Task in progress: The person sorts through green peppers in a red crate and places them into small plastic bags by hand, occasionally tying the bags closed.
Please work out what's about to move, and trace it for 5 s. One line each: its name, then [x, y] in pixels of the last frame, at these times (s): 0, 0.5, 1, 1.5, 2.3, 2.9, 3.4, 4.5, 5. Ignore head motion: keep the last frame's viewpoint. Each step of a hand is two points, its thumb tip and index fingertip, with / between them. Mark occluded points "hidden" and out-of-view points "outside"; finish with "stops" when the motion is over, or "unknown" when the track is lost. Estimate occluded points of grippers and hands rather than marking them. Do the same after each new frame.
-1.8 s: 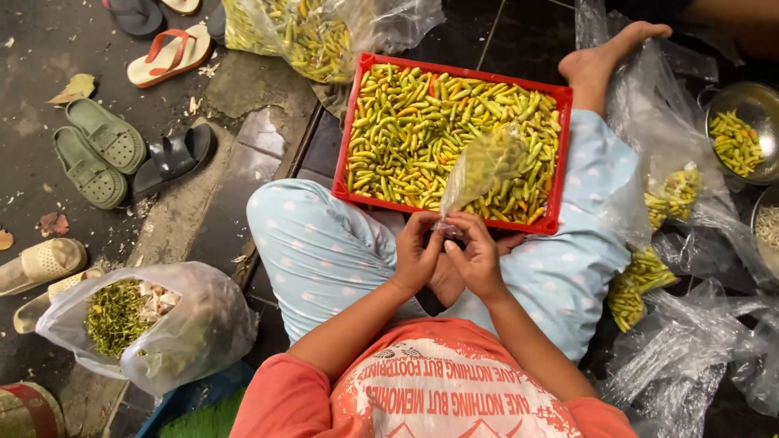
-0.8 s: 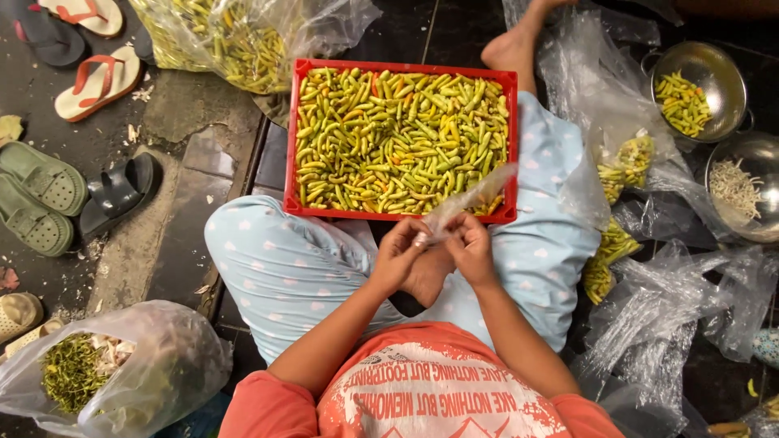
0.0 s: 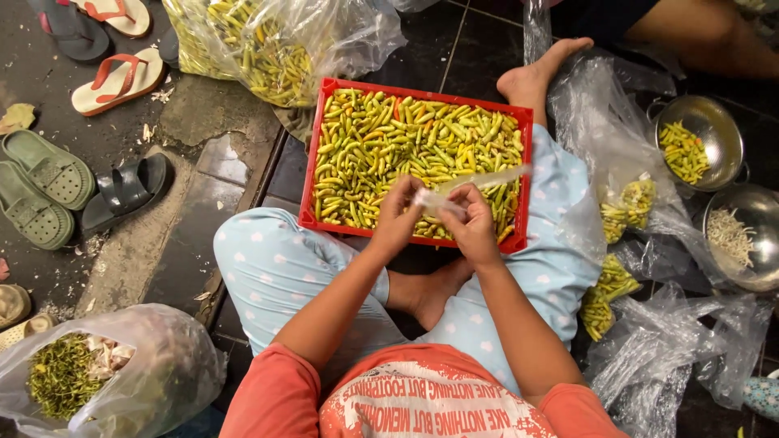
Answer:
small clear plastic bag: [469, 189] [436, 195] [432, 212] [452, 181] [424, 170] [426, 175] [420, 173] [409, 154] [415, 163]
handful of green peppers: hidden hidden hidden hidden [490, 161] [451, 150] [421, 166] hidden hidden
handful of green peppers: hidden hidden hidden hidden hidden hidden hidden [444, 175] [477, 173]
left hand: [426, 199]/[426, 196] [422, 218]/[428, 210] [434, 227]/[435, 212] [437, 203]/[445, 202] [425, 193]/[420, 187] [433, 199]/[429, 195] [430, 192]/[426, 192] [416, 177]/[413, 173] [418, 180]/[415, 177]
right hand: [442, 213]/[449, 199] [438, 223]/[446, 206] [443, 220]/[437, 215] [469, 172]/[470, 162] [495, 133]/[486, 124] [469, 126]/[458, 127] [444, 146]/[426, 148] [428, 186]/[443, 166] [497, 145]/[466, 150]

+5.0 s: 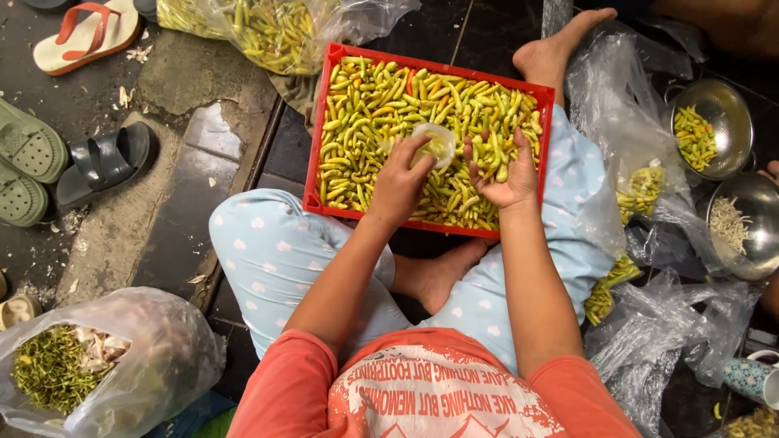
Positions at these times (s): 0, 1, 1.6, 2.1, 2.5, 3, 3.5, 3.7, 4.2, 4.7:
small clear plastic bag: [431, 146] [430, 150] [423, 155] [437, 165] [433, 162] [437, 153] [433, 153] [430, 154] [413, 133] [422, 138]
handful of green peppers: [494, 158] [446, 148] [445, 153] [480, 131] [440, 154] [450, 157] hidden hidden hidden hidden
left hand: [433, 165]/[431, 162] [439, 172]/[436, 171] [446, 177]/[444, 175] [440, 185]/[438, 179] [435, 184]/[434, 180] [441, 184]/[438, 179] [438, 182]/[433, 178] [435, 177]/[433, 177] [419, 153]/[415, 152] [430, 161]/[430, 155]
right hand: [518, 129]/[484, 133] [465, 120]/[456, 105] [461, 121]/[436, 121] [499, 107]/[480, 110] [475, 122]/[441, 123] [433, 157]/[441, 140] [439, 161]/[437, 147] [445, 154]/[433, 140] [424, 189]/[458, 156] [475, 145]/[481, 130]

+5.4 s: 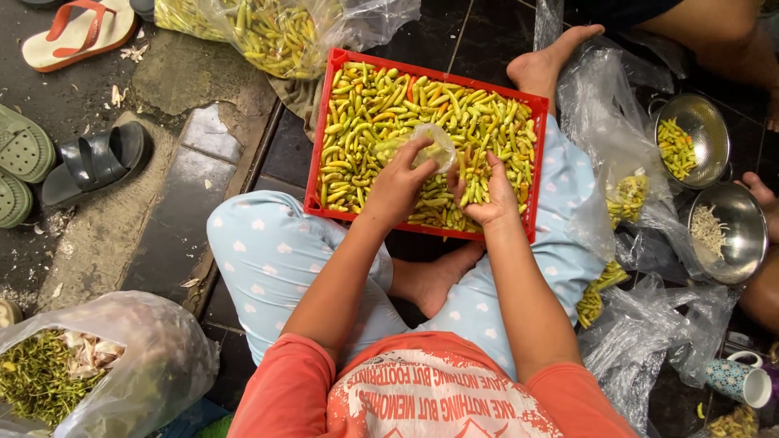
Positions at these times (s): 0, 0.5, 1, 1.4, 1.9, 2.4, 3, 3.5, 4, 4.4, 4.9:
small clear plastic bag: [426, 148] [428, 156] [418, 157] [415, 154] [411, 154] [403, 152] [389, 154] [401, 159] [410, 169] [412, 165] [428, 150]
handful of green peppers: [477, 183] [493, 151] [452, 147] hidden hidden hidden hidden hidden hidden hidden hidden
left hand: [431, 171]/[433, 168] [439, 178]/[443, 174] [441, 178]/[440, 180] [437, 176]/[435, 173] [428, 171]/[430, 170] [423, 178]/[422, 179] [411, 184]/[423, 173] [413, 200]/[432, 184] [418, 203]/[422, 207] [419, 200]/[422, 197] [417, 157]/[411, 155]
right hand: [487, 151]/[462, 154] [516, 115]/[498, 118] [467, 111]/[457, 124] [448, 127]/[450, 123] [428, 129]/[426, 127] [439, 102]/[435, 107] [418, 115]/[403, 120] [412, 167]/[421, 138] [424, 177]/[417, 165] [423, 179]/[431, 174] [444, 152]/[450, 133]

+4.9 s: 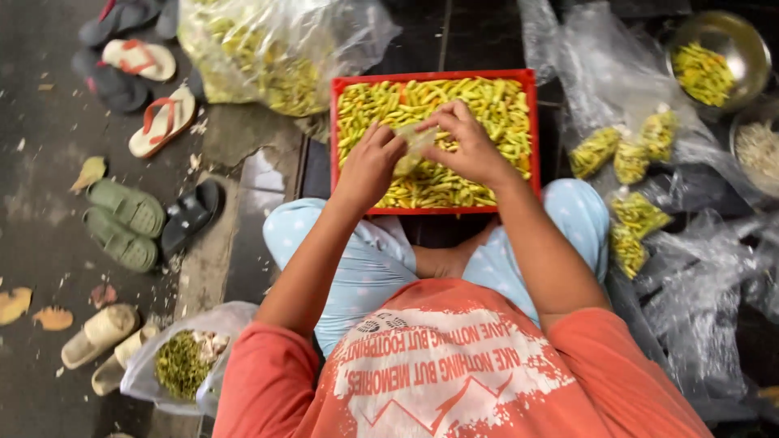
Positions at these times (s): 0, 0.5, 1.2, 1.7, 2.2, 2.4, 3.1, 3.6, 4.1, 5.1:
small clear plastic bag: [411, 146] [426, 195] [404, 214] [396, 185] [432, 183] [438, 219] [442, 204] [436, 219] [429, 214] [450, 237]
left hand: [405, 153]/[399, 153] [442, 194]/[440, 192] [413, 230]/[405, 206] [400, 197]/[405, 203] [431, 201]/[423, 200] [429, 208]/[427, 208] [431, 217]/[440, 219] [427, 214]/[438, 206] [423, 199]/[423, 193] [442, 189]/[441, 201]
right hand: [422, 145]/[425, 128] [420, 118]/[416, 132] [425, 222]/[425, 218] [423, 226]/[427, 223] [433, 196]/[441, 195] [436, 196]/[441, 198] [433, 206]/[439, 198] [432, 207]/[432, 197] [428, 203]/[428, 204] [442, 203]/[438, 206]

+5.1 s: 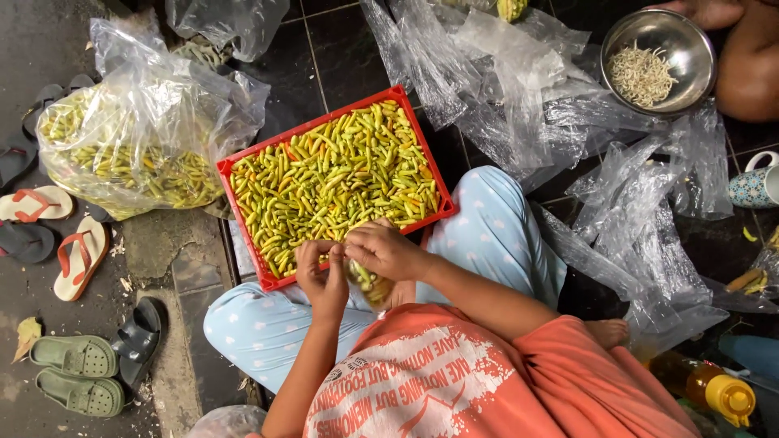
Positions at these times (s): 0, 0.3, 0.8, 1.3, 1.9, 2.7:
small clear plastic bag: [369, 279] [422, 197] [507, 124] stops
small clear plastic bag: hidden hidden hidden [366, 155] [309, 207] [347, 249]
left hand: [336, 242]/[341, 252] [317, 222]/[321, 226] [316, 244]/[317, 244] [380, 248]/[359, 222] [358, 257]/[346, 251] [366, 262]/[360, 262]
right hand: [348, 249]/[350, 250] [418, 164]/[420, 169] [443, 137]/[440, 125] [364, 218]/[365, 204] [362, 243]/[354, 235] [365, 233]/[360, 223]

